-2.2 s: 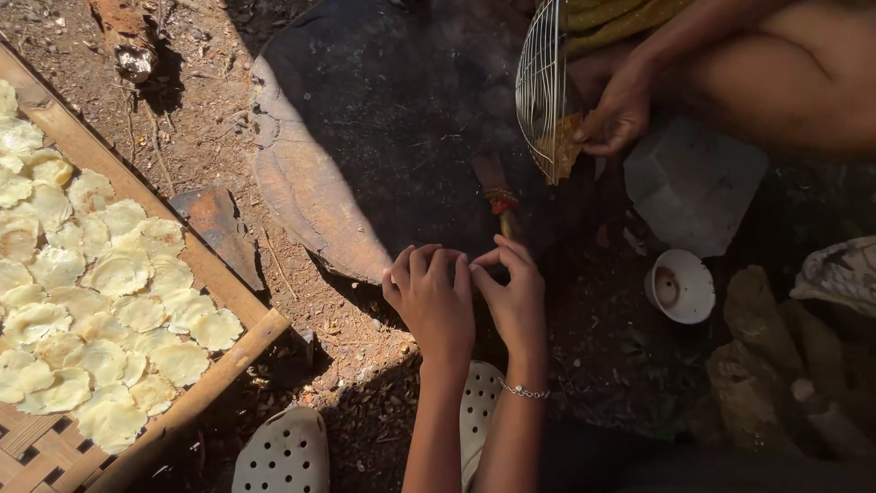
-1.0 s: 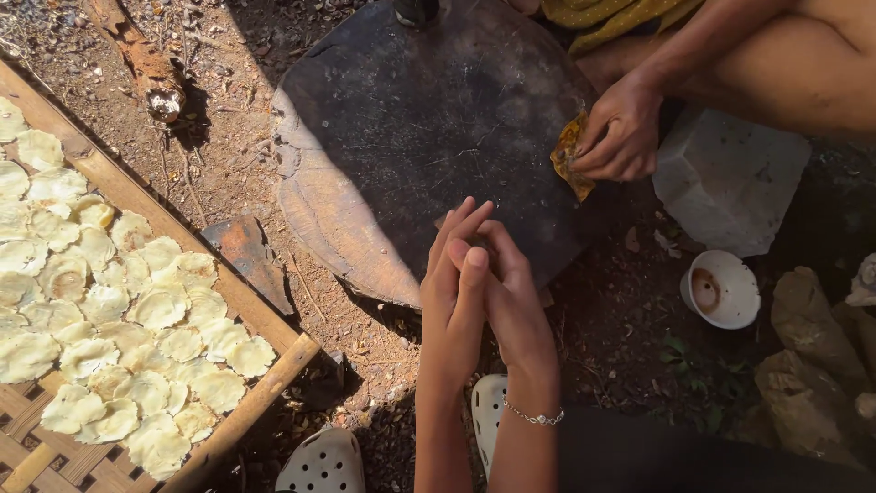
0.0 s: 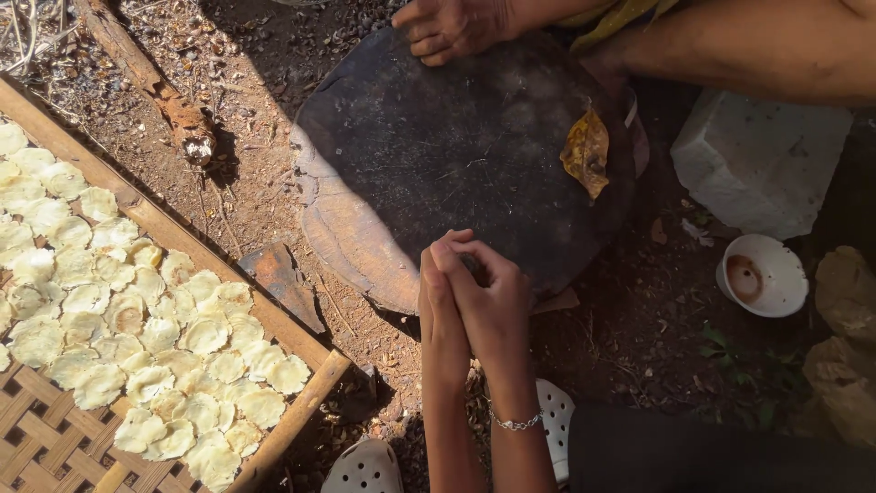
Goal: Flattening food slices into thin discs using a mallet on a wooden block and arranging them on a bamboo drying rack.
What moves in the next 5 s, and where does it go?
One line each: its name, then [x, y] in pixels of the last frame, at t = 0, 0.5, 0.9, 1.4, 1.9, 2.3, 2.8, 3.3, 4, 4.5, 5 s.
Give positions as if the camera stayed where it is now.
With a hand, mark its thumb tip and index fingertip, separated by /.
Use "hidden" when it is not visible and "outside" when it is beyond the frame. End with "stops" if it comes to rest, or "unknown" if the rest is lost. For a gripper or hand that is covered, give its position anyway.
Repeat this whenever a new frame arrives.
left hand: [424, 267]/[467, 241] [432, 261]/[479, 246] [438, 260]/[483, 240] [436, 254]/[478, 231] [447, 261]/[471, 236] [433, 258]/[468, 235] [416, 251]/[446, 233] [415, 254]/[449, 237] [429, 254]/[457, 236] stops
right hand: [436, 244]/[438, 257] [448, 241]/[440, 263] [462, 240]/[447, 260] [460, 237]/[443, 257] [463, 238]/[445, 258] [454, 232]/[443, 268] [440, 227]/[434, 267] [431, 231]/[421, 260] [448, 231]/[435, 263] stops

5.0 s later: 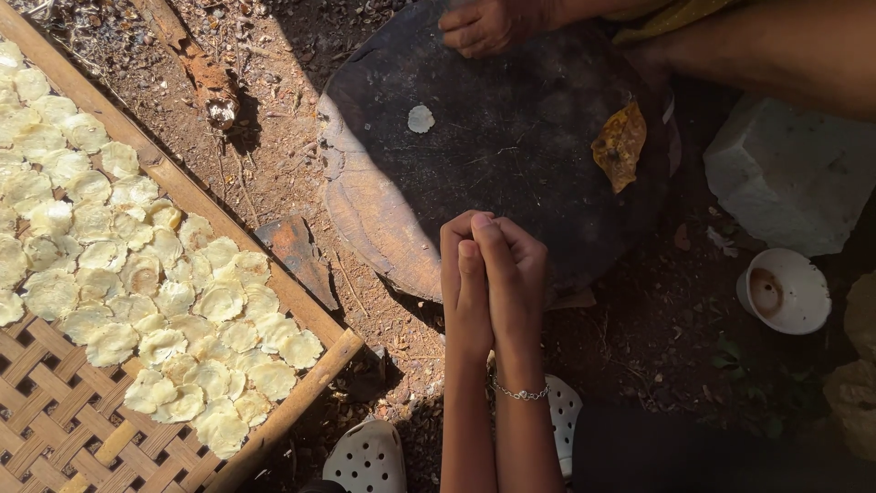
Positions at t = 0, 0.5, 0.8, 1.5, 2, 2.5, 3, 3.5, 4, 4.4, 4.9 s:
wooden-handled scraper with red binding: hidden hidden hidden hidden hidden [511, 276] [428, 239] [402, 242] [370, 274] [453, 262] [445, 258]
left hand: [464, 243]/[490, 223] [464, 243]/[493, 225] [466, 241]/[493, 224] [467, 241]/[494, 225] [469, 244]/[492, 225] [497, 258]/[507, 234] [428, 255]/[416, 242] [309, 279]/[326, 261] [376, 268]/[360, 245] [452, 266]/[445, 233] [461, 291]/[466, 256]
right hand: [484, 218]/[467, 252] [487, 219]/[472, 258] [487, 219]/[470, 254] [486, 218]/[470, 254] [491, 218]/[474, 258] [514, 245]/[486, 264] [483, 260]/[465, 219] [477, 319]/[432, 343] [383, 318]/[396, 312] [482, 265]/[443, 230] [482, 243]/[458, 250]

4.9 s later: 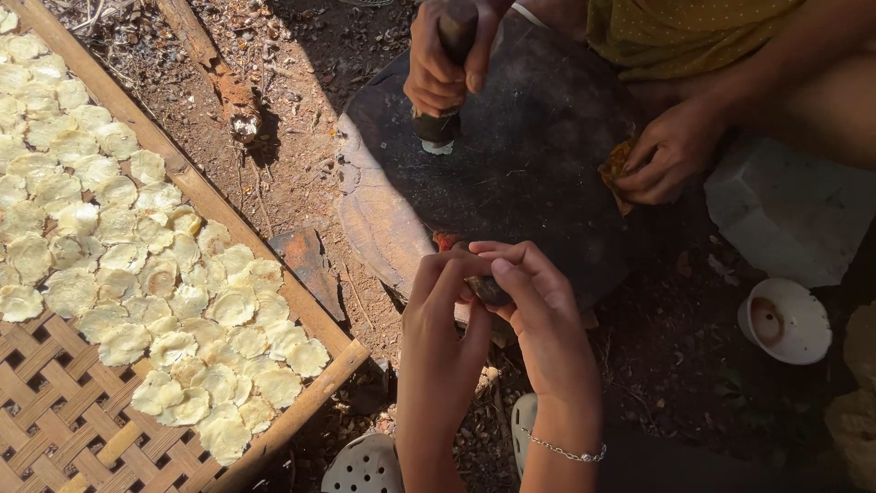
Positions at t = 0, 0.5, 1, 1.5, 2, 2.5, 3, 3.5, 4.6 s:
wooden-handled scraper with red binding: [468, 271] [454, 233] [445, 248] [459, 222] [450, 197] [446, 197] [440, 188] [449, 186] [442, 184]
left hand: [482, 303]/[489, 269] [458, 286]/[458, 255] [468, 282]/[468, 291] [449, 256]/[442, 267] [451, 229]/[442, 231] [460, 222]/[449, 229] [466, 229]/[432, 209] [481, 221]/[453, 222] [462, 212]/[444, 211]
right hand: [504, 258]/[480, 264] [472, 291]/[467, 250] [445, 280]/[453, 253] [457, 237]/[471, 219] [452, 214]/[465, 199] [447, 212]/[458, 203] [441, 208]/[455, 200] [451, 208]/[464, 200] [443, 198]/[458, 194]

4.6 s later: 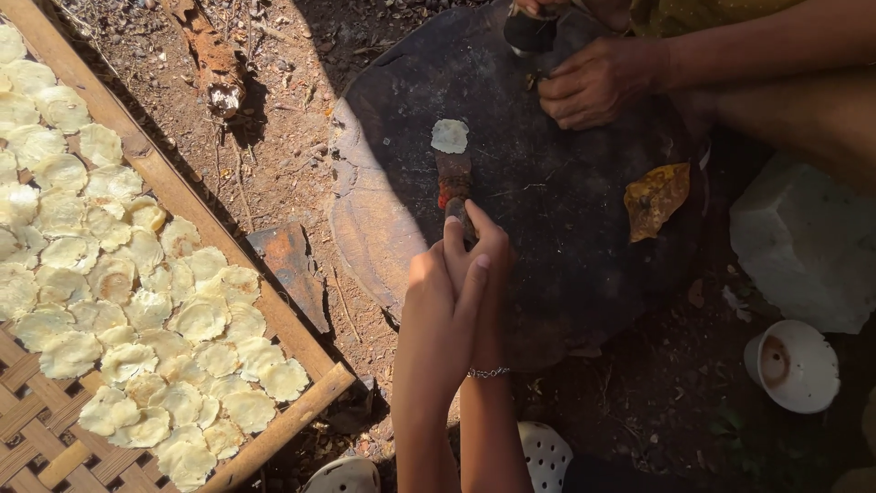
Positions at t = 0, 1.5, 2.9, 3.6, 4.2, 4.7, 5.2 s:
wooden-handled scraper with red binding: [454, 204] [451, 217] [443, 264] [444, 266] [448, 247] [450, 222] [458, 214]
left hand: [482, 255]/[456, 240] [474, 288]/[440, 257] [474, 336]/[441, 314] [474, 338]/[442, 324] [475, 315]/[440, 279] [476, 284]/[450, 261] [487, 270]/[457, 250]
right hand: [454, 218]/[469, 208] [448, 242]/[466, 228] [441, 281]/[459, 263] [442, 285]/[460, 264] [444, 267]/[465, 249] [452, 237]/[470, 226] [456, 230]/[471, 218]

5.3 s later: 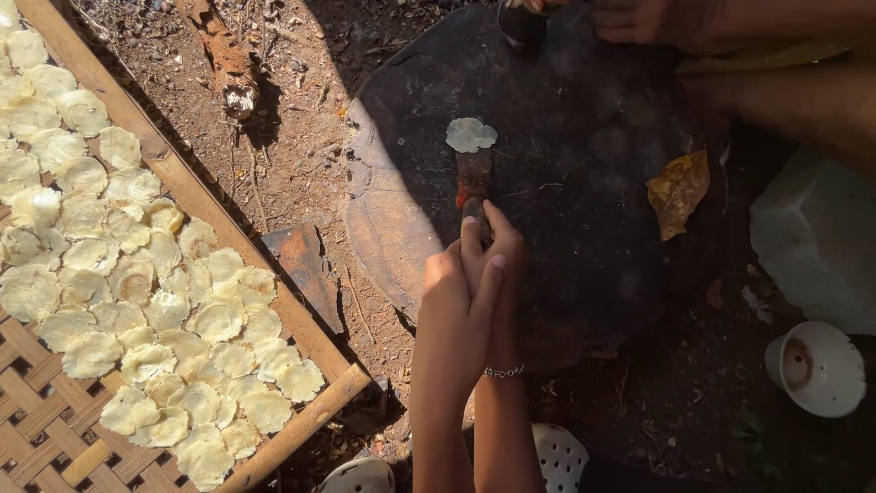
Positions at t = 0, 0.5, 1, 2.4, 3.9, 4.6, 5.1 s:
wooden-handled scraper with red binding: [472, 203] [459, 206] [449, 203] [461, 203] [472, 192] [458, 200] [540, 275]
thin pale yellow food disc: [471, 134] [471, 134] [471, 134] [471, 134] [471, 134] [467, 139] [481, 255]
left hand: [499, 256]/[471, 241] [495, 256]/[462, 240] [474, 238]/[450, 221] [491, 234]/[465, 234] [494, 227]/[472, 228] [489, 254]/[456, 241] [440, 300]/[449, 332]
right hand: [471, 218]/[487, 208] [464, 218]/[479, 205] [448, 211]/[469, 199] [466, 228]/[477, 219] [464, 207]/[483, 194] [462, 222]/[473, 205] [568, 326]/[560, 289]

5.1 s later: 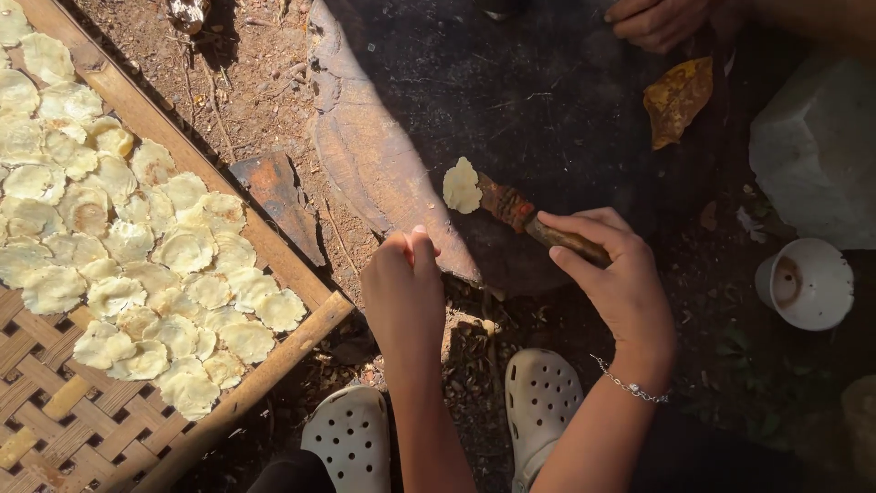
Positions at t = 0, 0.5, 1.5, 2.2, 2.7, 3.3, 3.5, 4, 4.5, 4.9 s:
wooden-handled scraper with red binding: [528, 219] [573, 182] [555, 190] stops
thin pale yellow food disc: [463, 186] [479, 208] [498, 251] [491, 271] [338, 325] outside outside hidden outside outside
left hand: [419, 230]/[430, 265] [534, 262]/[562, 310] [476, 265]/[479, 258] [465, 286]/[462, 267] [291, 367]/[279, 342] outside outside unknown
right hand: [549, 252]/[542, 215] [564, 250]/[564, 224] [500, 261]/[497, 233] [510, 277]/[518, 255] [342, 343]/[361, 316] outside outside unknown

